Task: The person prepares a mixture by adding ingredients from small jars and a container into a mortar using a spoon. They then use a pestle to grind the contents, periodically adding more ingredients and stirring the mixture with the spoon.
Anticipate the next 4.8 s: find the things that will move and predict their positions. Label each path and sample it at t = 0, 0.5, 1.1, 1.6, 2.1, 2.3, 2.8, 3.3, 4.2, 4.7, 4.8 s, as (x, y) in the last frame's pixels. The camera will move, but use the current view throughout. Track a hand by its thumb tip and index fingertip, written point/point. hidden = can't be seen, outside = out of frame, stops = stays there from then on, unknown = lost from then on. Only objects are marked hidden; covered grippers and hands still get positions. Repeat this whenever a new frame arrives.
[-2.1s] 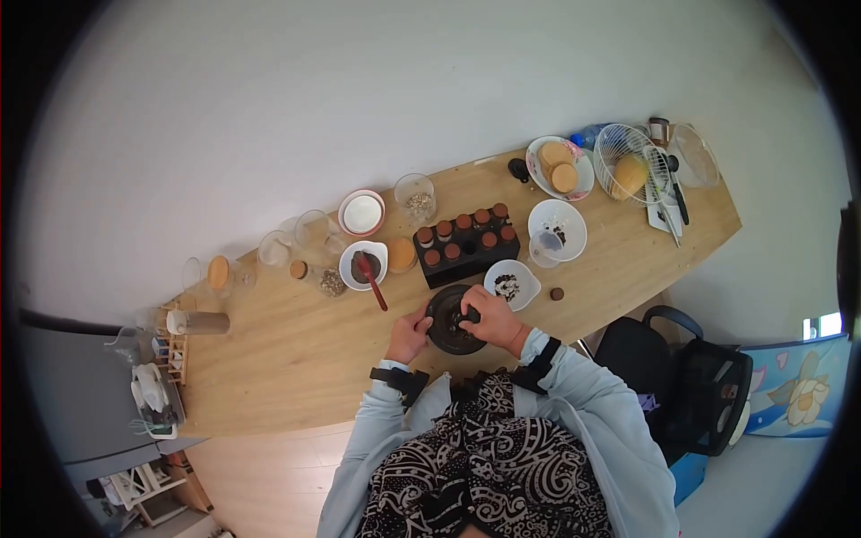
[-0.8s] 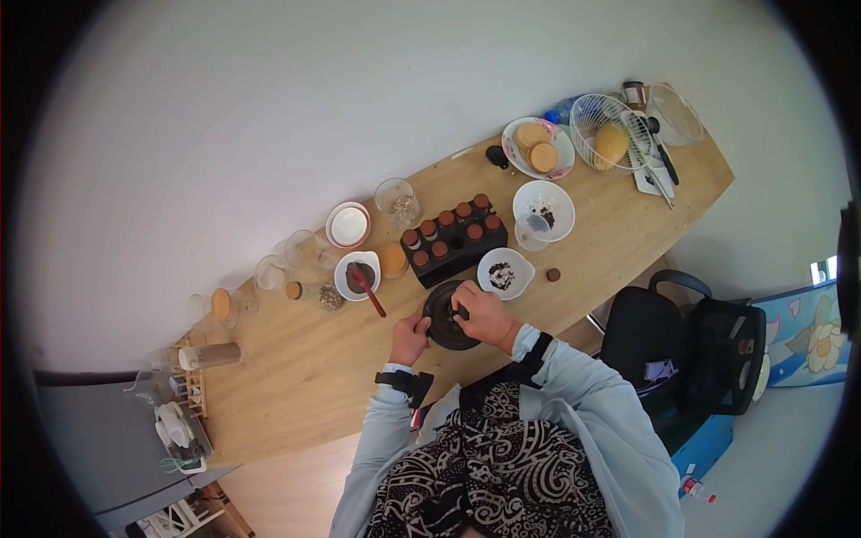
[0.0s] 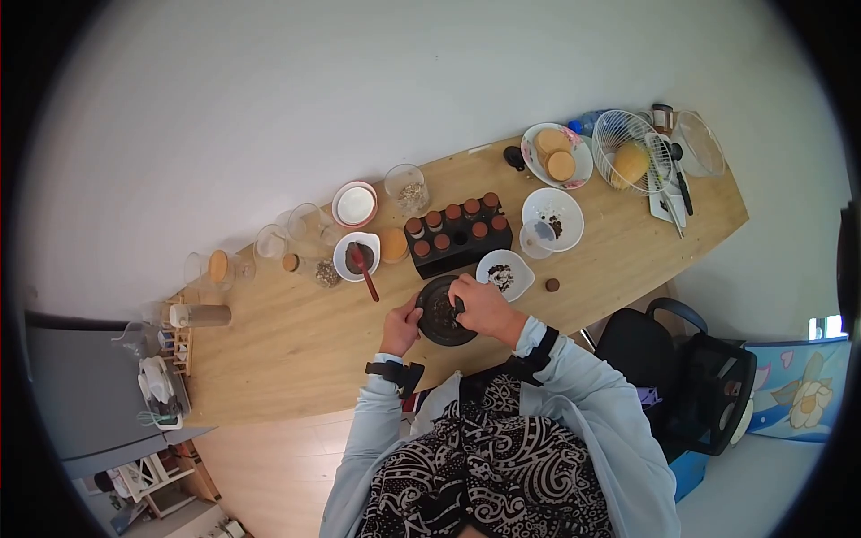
left hand: (419, 310)/(422, 293) (420, 310)/(421, 293) (417, 311)/(418, 299) (418, 311)/(420, 297) (420, 311)/(425, 304) (420, 312)/(424, 309) (423, 311)/(423, 309) (422, 311)/(421, 310) (422, 311)/(424, 304) (422, 310)/(420, 313) (422, 310)/(421, 314)

